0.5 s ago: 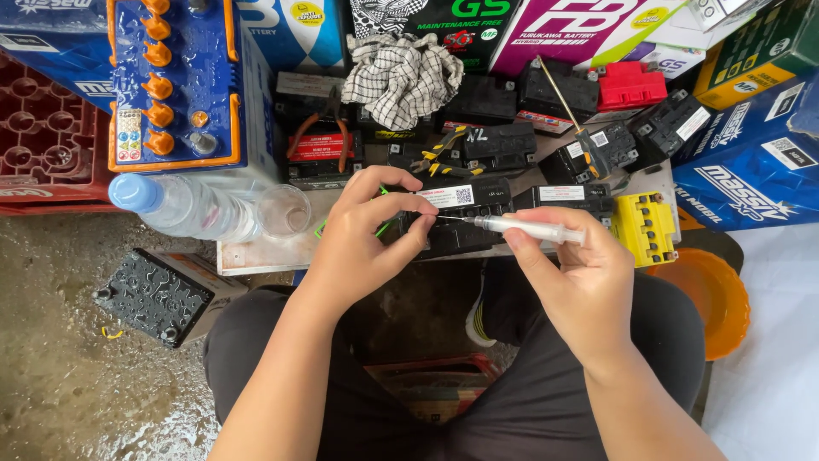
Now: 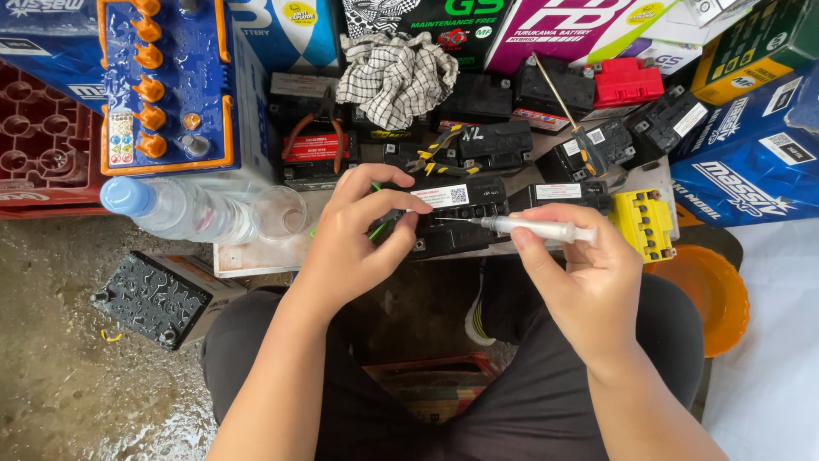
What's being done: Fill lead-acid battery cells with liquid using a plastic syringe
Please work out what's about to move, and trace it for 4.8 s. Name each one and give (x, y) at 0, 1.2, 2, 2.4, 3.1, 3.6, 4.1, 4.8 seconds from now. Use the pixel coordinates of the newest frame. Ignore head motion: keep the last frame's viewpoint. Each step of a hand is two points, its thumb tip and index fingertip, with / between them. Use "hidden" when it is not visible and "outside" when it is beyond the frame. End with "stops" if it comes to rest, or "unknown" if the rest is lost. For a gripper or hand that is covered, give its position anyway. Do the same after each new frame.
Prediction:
clear plastic syringe with needle: (537, 229) (513, 247) (518, 245) (524, 242) (545, 234) (542, 233) stops
left hand: (408, 224)/(422, 210) (402, 238)/(422, 218) (406, 230)/(421, 217) (413, 235)/(434, 215) stops
right hand: (517, 242)/(532, 218) (492, 256)/(504, 232) (494, 253)/(507, 230) (501, 251)/(516, 229) (526, 245)/(541, 222) (521, 246)/(536, 221) stops

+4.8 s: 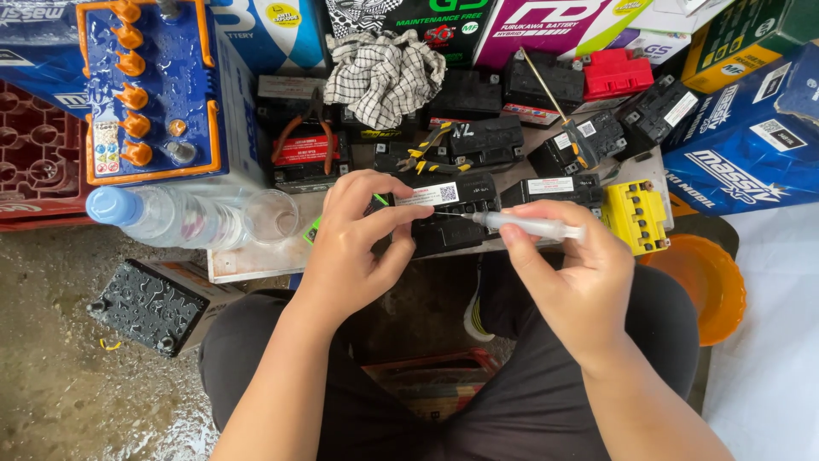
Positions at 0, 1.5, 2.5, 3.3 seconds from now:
clear plastic syringe with needle: (527, 225) (513, 240) (505, 255) (497, 263)
right hand: (507, 238)/(521, 213) (491, 245)/(503, 223) (483, 260)/(496, 240) (475, 264)/(489, 244)

